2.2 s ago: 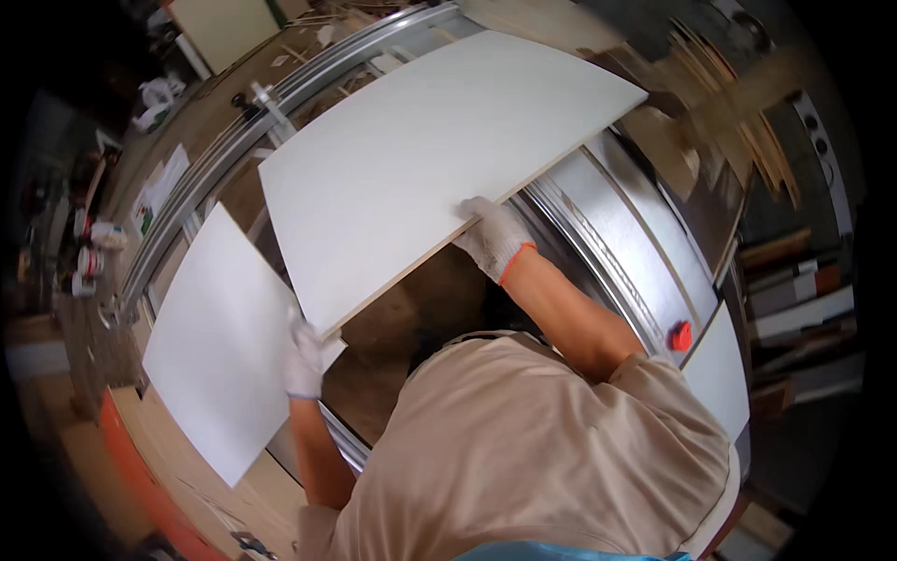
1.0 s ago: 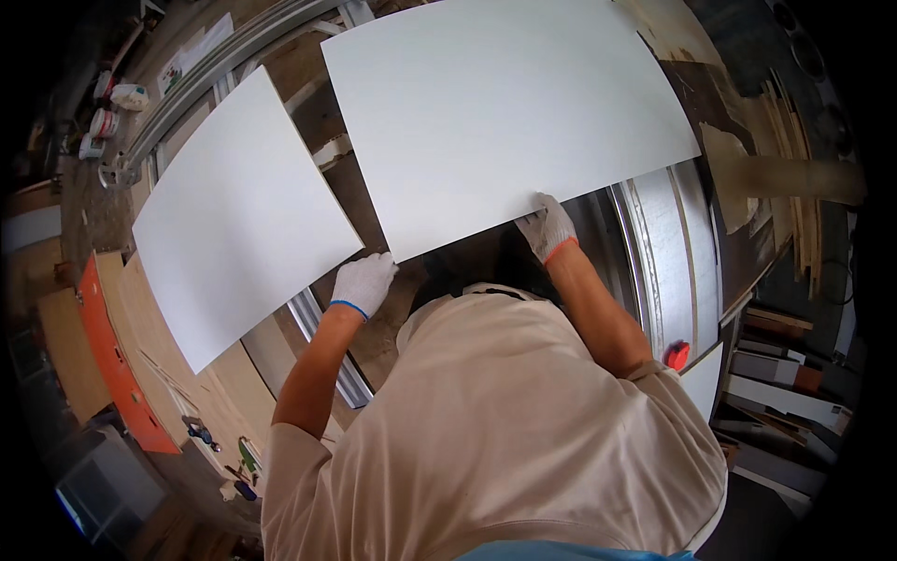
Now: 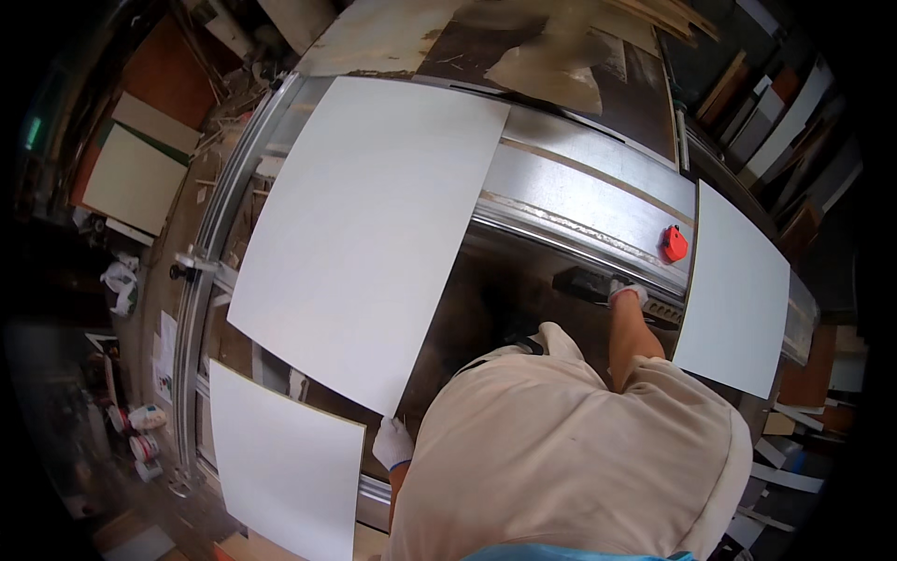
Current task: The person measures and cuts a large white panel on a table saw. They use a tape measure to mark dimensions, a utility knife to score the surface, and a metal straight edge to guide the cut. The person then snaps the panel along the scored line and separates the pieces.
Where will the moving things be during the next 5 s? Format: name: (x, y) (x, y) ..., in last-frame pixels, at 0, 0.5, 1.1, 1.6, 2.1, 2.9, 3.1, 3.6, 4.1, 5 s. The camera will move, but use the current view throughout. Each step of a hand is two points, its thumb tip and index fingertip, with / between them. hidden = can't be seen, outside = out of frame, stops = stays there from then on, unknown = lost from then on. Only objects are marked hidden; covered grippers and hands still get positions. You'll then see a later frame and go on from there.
large white panel: (367, 224) (376, 227) (377, 222) (375, 225) (374, 229) (377, 225) (376, 226) (376, 229) (359, 229) (358, 183)
metal sliding saw table with fence: (582, 189) (593, 192) (584, 189) (582, 194) (572, 197) (570, 194) (569, 192) (564, 184) (480, 164) (480, 164)
left hand: (396, 416)/(391, 425) (389, 421)/(388, 429) (384, 413)/(389, 412) (388, 414)/(392, 414) (389, 410)/(392, 411) (380, 417)/(388, 413) (381, 415)/(390, 413) (387, 410)/(396, 411) (361, 395)/(375, 389) (371, 318)/(384, 314)
right hand: (618, 299)/(619, 299) (623, 299)/(624, 301) (630, 310)/(631, 310) (638, 310)/(638, 311) (647, 304)/(646, 304) (647, 315)/(646, 313) (646, 313)/(645, 311) (652, 294)/(651, 294) (542, 250)/(532, 270) (454, 155)/(478, 170)

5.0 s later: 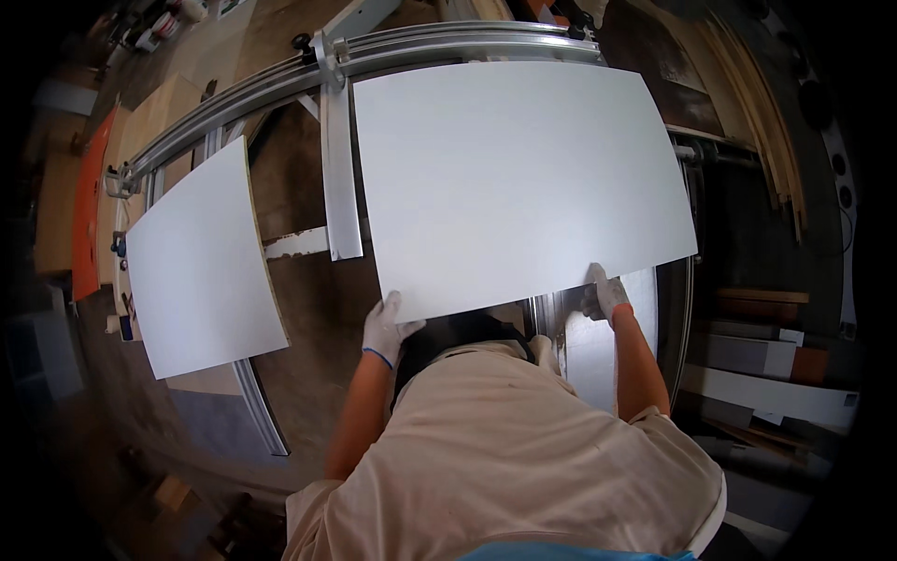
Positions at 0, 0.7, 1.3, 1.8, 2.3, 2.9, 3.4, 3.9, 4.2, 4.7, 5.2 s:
large white panel: (521, 182) (521, 166) (511, 163) (523, 171) (524, 166) (522, 168) (519, 166) (526, 166) (526, 170) (521, 176) (512, 175)
metal sliding saw table with fence: (596, 330) (596, 330) (596, 330) (596, 330) (604, 320) (600, 320) (595, 319) (591, 324) (583, 326) (575, 341) (573, 342)
left hand: (395, 293)/(407, 294) (372, 282)/(381, 281) (366, 282)/(375, 280) (316, 249)/(310, 250) (344, 204)/(323, 214) (337, 201)/(323, 214) (341, 194)/(320, 206) (338, 191)/(319, 202) (333, 193)/(318, 202) (331, 188)/(323, 194) (327, 198)/(318, 204)
right hand: (595, 264)/(590, 291) (618, 253)/(615, 269) (616, 250)/(612, 269) (618, 257)/(618, 267) (580, 231)/(580, 213) (580, 230)/(580, 211) (581, 225)/(581, 206) (579, 226)/(580, 209) (579, 233)/(579, 215) (569, 239)/(577, 219) (572, 238)/(576, 224)

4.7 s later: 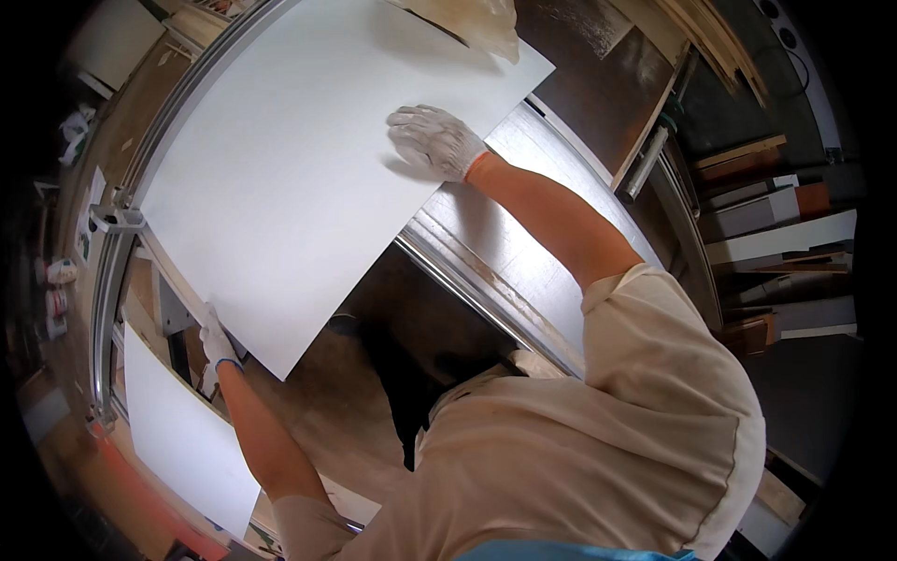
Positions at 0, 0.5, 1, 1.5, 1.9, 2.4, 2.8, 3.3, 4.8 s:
large white panel: (320, 154) (312, 160) (309, 152) (319, 167) (320, 173) (292, 162) (310, 173) (291, 255) (202, 450)
narrow white offcut strip: hidden outside outside outside (492, 49) (563, 28) stops
metal sliding saw table with fence: (505, 245) (502, 247) (485, 213) (493, 208) (501, 210) (337, 333) stops
left hand: (205, 306)/(214, 317) (211, 317)/(219, 328) (210, 312)/(217, 326) (211, 315)/(216, 328) (213, 327)/(209, 333) (274, 339)/(277, 344) (280, 349)/(309, 360) (254, 441)/(283, 445) (249, 477)/(259, 468)
right hand: (399, 157)/(390, 134) (404, 154)/(397, 139) (398, 151)/(391, 134) (446, 78)/(438, 66) (515, 113)/(510, 65) (472, 82)/(481, 60) (491, 38)/(505, 35) (497, 34)/(527, 46) (401, 424)/(414, 411)

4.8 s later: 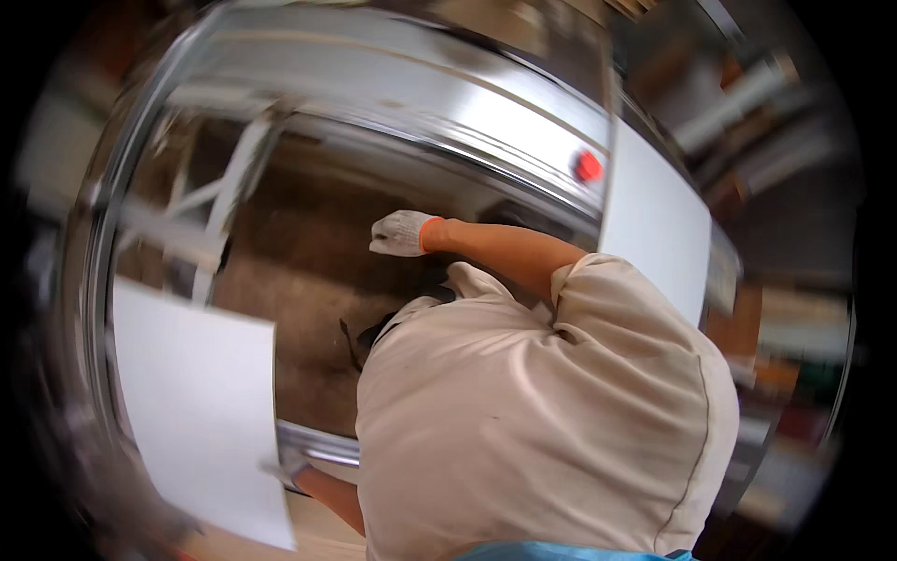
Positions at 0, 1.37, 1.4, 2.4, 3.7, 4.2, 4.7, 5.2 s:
large white panel: (199, 404) (227, 403) stops
red tape measure: (587, 167) (319, 395) (319, 403) (253, 314) (309, 232) (266, 292) (251, 319) (252, 346)
left hand: (256, 428)/(263, 416) (336, 382)/(336, 379) (335, 390)/(334, 387) (301, 523)/(301, 522) (307, 525)/(305, 525) (306, 527)/(306, 527) (300, 507)/(309, 509) (296, 492)/(294, 479)
right hand: (379, 243)/(387, 238) (342, 382)/(302, 375) (341, 390)/(304, 383) (283, 277)/(276, 270) unknown

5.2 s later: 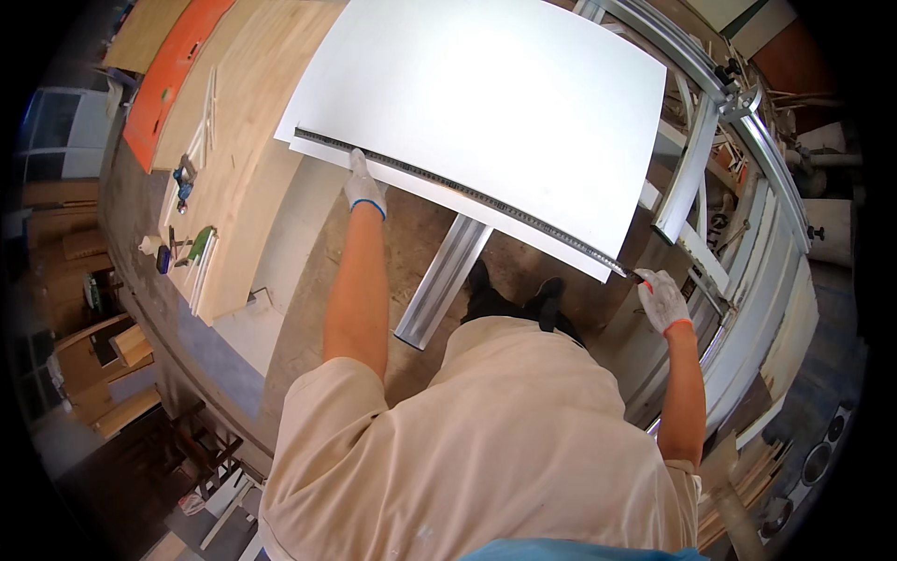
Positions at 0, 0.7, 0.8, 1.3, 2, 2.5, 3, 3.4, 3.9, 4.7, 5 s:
large white panel: (484, 115) (484, 115) (484, 115) (484, 115) (484, 115) (484, 115) (484, 115) (500, 96) (500, 74) (501, 90) (501, 90)
red tape measure: (646, 285) (642, 285) (643, 285) (640, 286) (637, 287) (636, 280) (636, 278) (646, 275) (647, 254) (611, 260) (608, 257)
left hand: (353, 150)/(364, 147) (353, 150)/(360, 150) (353, 151)/(358, 150) (353, 150)/(359, 151) (351, 150)/(358, 152) (349, 146)/(360, 144) (362, 165)/(372, 175) (421, 172)/(428, 195) (438, 137)/(451, 150) (400, 176)/(419, 192) (406, 184)/(423, 200)
right hand: (645, 287)/(642, 276) (639, 283)/(636, 281) (638, 282)/(636, 281) (637, 282)/(636, 282) (634, 282)/(633, 280) (635, 276)/(634, 275) (634, 278)/(635, 280) (643, 268)/(640, 269) (646, 252)/(642, 251) (605, 255)/(606, 258) (602, 250)/(603, 253)

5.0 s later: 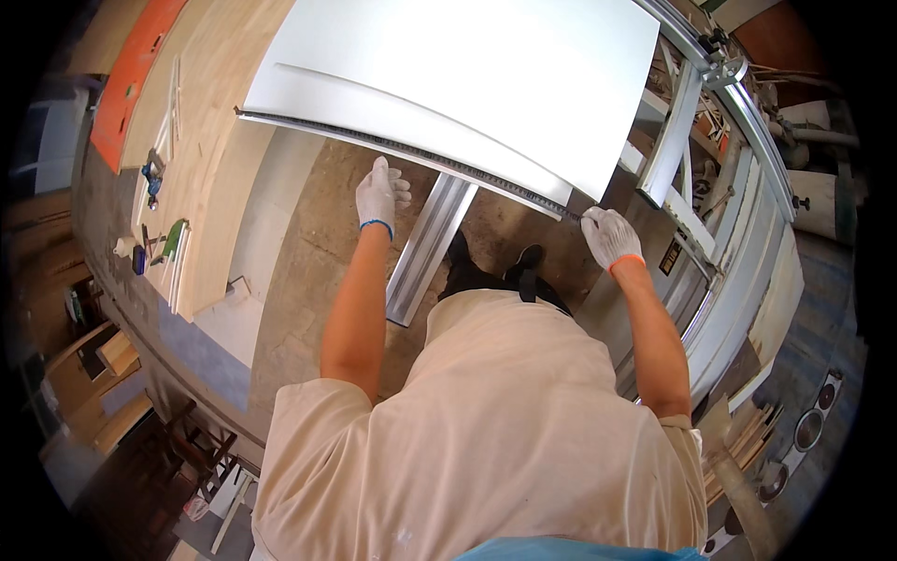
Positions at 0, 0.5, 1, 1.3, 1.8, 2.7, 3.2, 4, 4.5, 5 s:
red tape measure: (594, 224) (604, 231) (603, 233) (602, 234) (609, 236) (634, 252) stops
left hand: (379, 158)/(398, 174) (399, 177)/(407, 187) (417, 164)/(420, 167) (440, 159)/(434, 171) stops
right hand: (588, 218)/(589, 221) (601, 224)/(599, 225) (599, 227)/(598, 226) (598, 227)/(598, 228) (603, 232)/(608, 229) (629, 244)/(631, 242) stops

